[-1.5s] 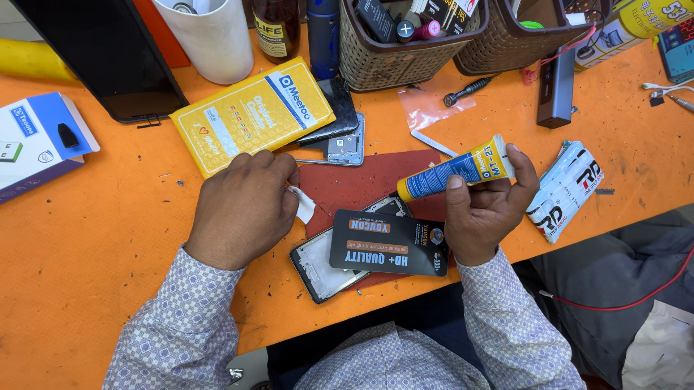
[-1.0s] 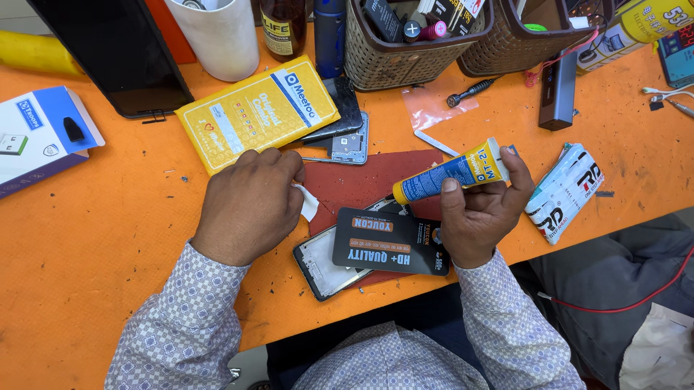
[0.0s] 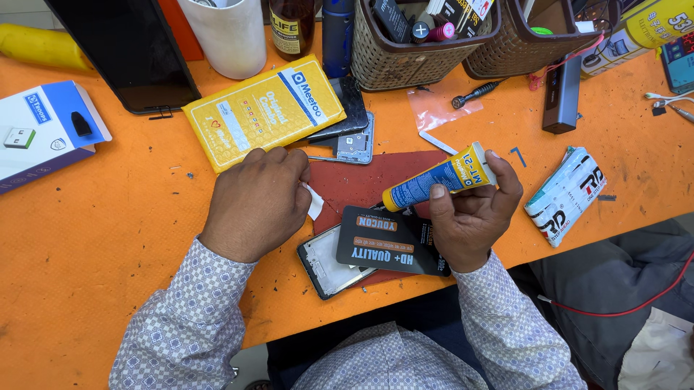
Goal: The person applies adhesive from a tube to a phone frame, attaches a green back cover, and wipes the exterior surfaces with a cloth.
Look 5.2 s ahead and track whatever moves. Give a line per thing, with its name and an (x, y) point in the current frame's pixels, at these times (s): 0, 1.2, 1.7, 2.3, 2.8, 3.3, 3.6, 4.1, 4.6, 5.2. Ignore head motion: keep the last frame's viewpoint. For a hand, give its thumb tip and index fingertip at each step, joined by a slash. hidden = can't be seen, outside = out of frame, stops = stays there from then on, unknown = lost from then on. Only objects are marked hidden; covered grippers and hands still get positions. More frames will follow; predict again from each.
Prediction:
yellow and blue adhesive tube: (437, 181) (355, 208) (349, 210) (360, 206) (367, 203) (376, 199) (386, 193) (481, 172) (466, 165) (367, 183)
left hand: (297, 191)/(297, 182) (299, 189)/(293, 178) (299, 188)/(292, 178) (299, 177)/(289, 168) (296, 176)/(289, 170) (296, 176)/(287, 169) (295, 178)/(286, 171) (378, 273)/(378, 239) (403, 259)/(395, 251) (392, 275)/(391, 252)
right hand: (441, 186)/(491, 158) (357, 221)/(391, 182) (352, 222)/(385, 184) (362, 217)/(397, 179) (370, 213)/(405, 177) (378, 208)/(417, 171) (391, 197)/(434, 161) (498, 176)/(526, 144) (476, 167)/(517, 132) (370, 190)/(398, 140)

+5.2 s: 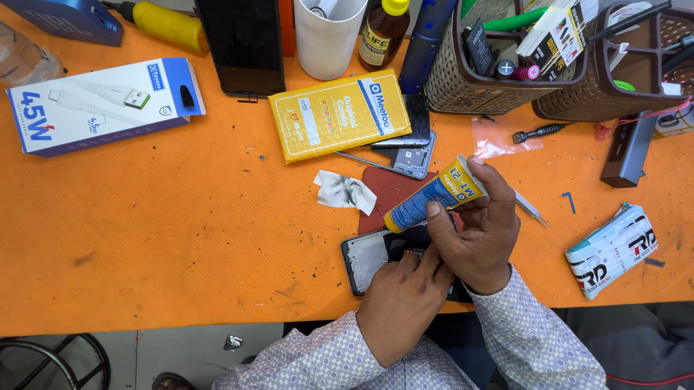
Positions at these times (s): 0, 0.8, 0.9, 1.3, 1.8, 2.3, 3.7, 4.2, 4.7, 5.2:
yellow and blue adhesive tube: (434, 197) (437, 198) (438, 198) (447, 197) (459, 197) (467, 196) hidden (651, 61) stops
black phone panel with HD+ Quality print: (427, 265) (432, 268) (433, 268) (436, 271) (440, 273) (441, 274) (450, 273) (434, 261) (408, 258) (392, 253)
left hand: (435, 290)/(439, 267) (431, 291)/(437, 269) (431, 291)/(437, 270) (432, 290)/(438, 268) (439, 289)/(437, 270) (439, 294)/(435, 273) (436, 309)/(437, 271) (443, 298)/(436, 261) (387, 290)/(355, 241) (319, 265)/(319, 248)
right hand: (434, 204)/(476, 162) (437, 204)/(477, 165) (438, 204)/(479, 165) (446, 203)/(490, 165) (460, 201)/(506, 166) (469, 200)/(516, 166) (671, 64)/(673, 61) (473, 300)/(453, 244) (457, 292)/(415, 244) (433, 285)/(389, 245)

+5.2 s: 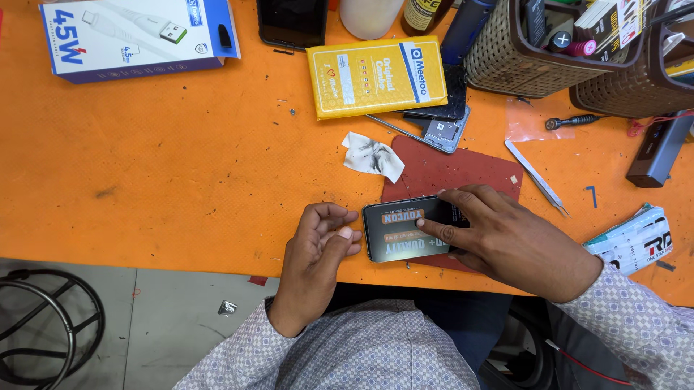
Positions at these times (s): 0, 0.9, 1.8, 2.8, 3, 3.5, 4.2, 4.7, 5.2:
green phone body: (420, 227) (420, 227) (418, 226) (421, 225) (429, 227) (434, 233) (410, 234) (422, 244) (417, 239)
black phone panel with HD+ Quality print: (420, 227) (419, 227) (417, 226) (422, 222) (431, 225) (440, 235) (418, 238) (431, 247) (425, 241)
slim white utility knife: (680, 54) (680, 54) (680, 54) (680, 54) (680, 54) (680, 54) (680, 54) (666, 49) (517, 237)
left hand: (345, 231)/(345, 215) (354, 249)/(354, 227) (353, 282)/(372, 239) (351, 285)/(370, 239) (347, 284)/(372, 236) (396, 271)/(404, 209) (427, 235)/(426, 226) (445, 236)/(445, 231) (438, 228)/(439, 223)
right hand: (456, 265)/(417, 220) (454, 263)/(415, 221) (452, 262)/(411, 221) (473, 237)/(484, 201) (482, 232)/(474, 220) (475, 243)/(482, 232) (521, 269)/(552, 231) (686, 54)/outside (556, 241)/(561, 229)

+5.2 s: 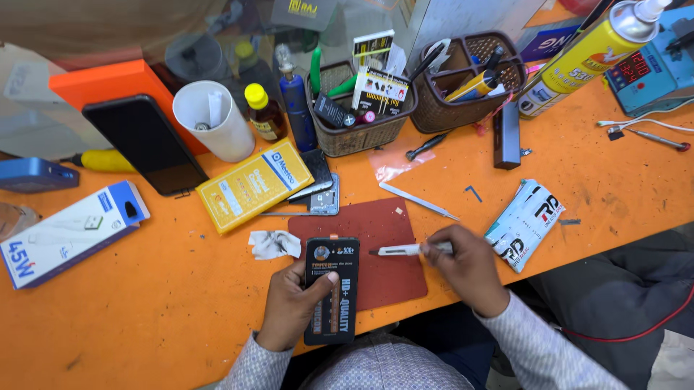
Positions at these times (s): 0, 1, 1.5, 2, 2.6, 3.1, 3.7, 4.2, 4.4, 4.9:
green phone body: (331, 290) (332, 302) (335, 309) (335, 308) (335, 306) (332, 287) (380, 262) (352, 295) (347, 312) (337, 299)
black phone panel with HD+ Quality print: (331, 290) (332, 302) (335, 309) (335, 308) (335, 306) (332, 287) (380, 264) (355, 292) (344, 305) (348, 290)
small stained white cloth: (274, 244) (274, 244) (274, 244) (274, 244) (274, 244) (274, 244) (274, 244) (274, 244) (278, 242) (425, 198)
slim white utility knife: (414, 249) (397, 246) (384, 255) (394, 264) (424, 185) stops
left hand: (334, 276)/(338, 270) (342, 294)/(345, 288) (343, 306)/(346, 298) (345, 304)/(346, 297) (346, 299)/(348, 291) (332, 276)/(335, 269) (327, 282)/(313, 257) (357, 302)/(350, 285) (350, 322)/(341, 306) (346, 298)/(337, 286)
right hand: (431, 242)/(431, 230) (406, 248)/(419, 260) (390, 253)/(401, 256) (403, 258)/(416, 249) (364, 267)/(366, 256) (439, 215)/(452, 208) (421, 269)/(442, 225) (368, 250)/(358, 233) (299, 240)/(296, 226) (435, 179)/(437, 180)

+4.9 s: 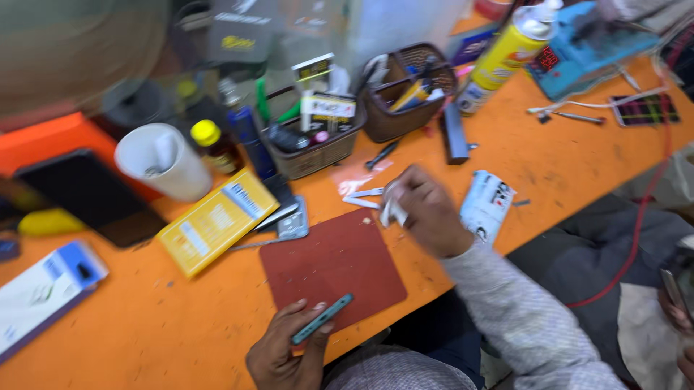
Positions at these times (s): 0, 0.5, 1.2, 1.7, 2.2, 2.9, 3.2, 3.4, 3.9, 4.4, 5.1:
green phone body: (320, 323) (321, 298) (315, 302) (332, 285) (327, 284) (345, 302) (352, 319) (363, 305) (362, 310) (364, 318) (337, 309)
black phone panel with HD+ Quality print: (330, 312) (331, 299) (325, 302) (335, 290) (329, 291) hidden hidden hidden hidden hidden hidden
small stained white cloth: (393, 208) outside (533, 9) (558, 18) (473, 127) (355, 279) (354, 300) (377, 286) (369, 297) (363, 303) (359, 289)
left hand: (329, 320)/(319, 309) (330, 300)/(320, 289) (324, 302)/(313, 291) (336, 288)/(329, 276) (332, 289)/(325, 277) (354, 302)/(344, 288) (367, 308)/(360, 297) (367, 310)/(362, 293) (366, 310)/(363, 293) (366, 312)/(365, 294) (348, 310)/(340, 296)
right hand: (399, 190)/(401, 190) outside (531, 9)/(524, 5) (432, 61)/(419, 50) (420, 282)/(400, 272) (366, 304)/(355, 282) (364, 323)/(353, 306) (377, 310)/(369, 294) (378, 313)/(373, 296) (374, 321)/(375, 304) (363, 302)/(357, 286)

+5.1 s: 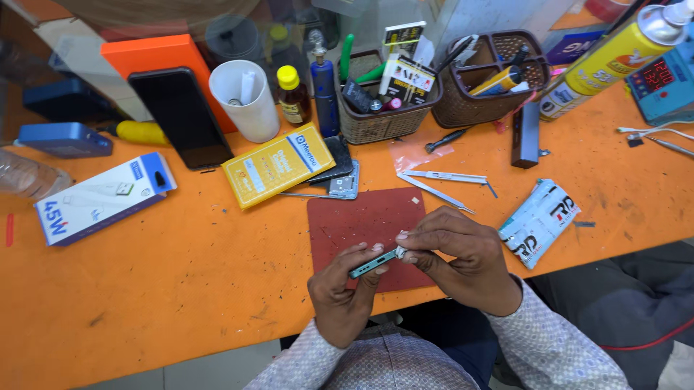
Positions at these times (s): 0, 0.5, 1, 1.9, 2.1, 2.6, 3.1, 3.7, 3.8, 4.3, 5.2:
green phone body: (375, 263) (323, 297) (319, 308) (323, 290) (319, 304) (324, 283) (354, 265) (370, 271) (367, 273) (347, 255) (342, 250)
black phone panel with HD+ Quality print: hidden hidden hidden (327, 294) (327, 292) (328, 286) hidden hidden hidden (349, 259) (342, 250)
small stained white cloth: (400, 250) (342, 274) (327, 298) (351, 260) (329, 291) (360, 240) (363, 252) (394, 261) (376, 270) (371, 221) hidden
left hand: (385, 266)/(380, 251) (329, 307)/(327, 287) (330, 308)/(328, 287) (324, 303)/(321, 283) (325, 305)/(321, 285) (315, 299)/(310, 285) (369, 272)/(365, 260) (380, 277)/(377, 261) (381, 277)/(376, 261) (357, 254)/(351, 248) (345, 234)/(344, 227)
right hand: (403, 261)/(401, 243) (339, 289)/(336, 274) (339, 303)/(337, 289) (348, 272)/(345, 260) (344, 291)/(340, 277) (366, 243)/(361, 235) (374, 254)/(371, 236) (396, 273)/(390, 257) (389, 279)/(386, 263) (373, 232)/(369, 228) (373, 249)/(369, 251)

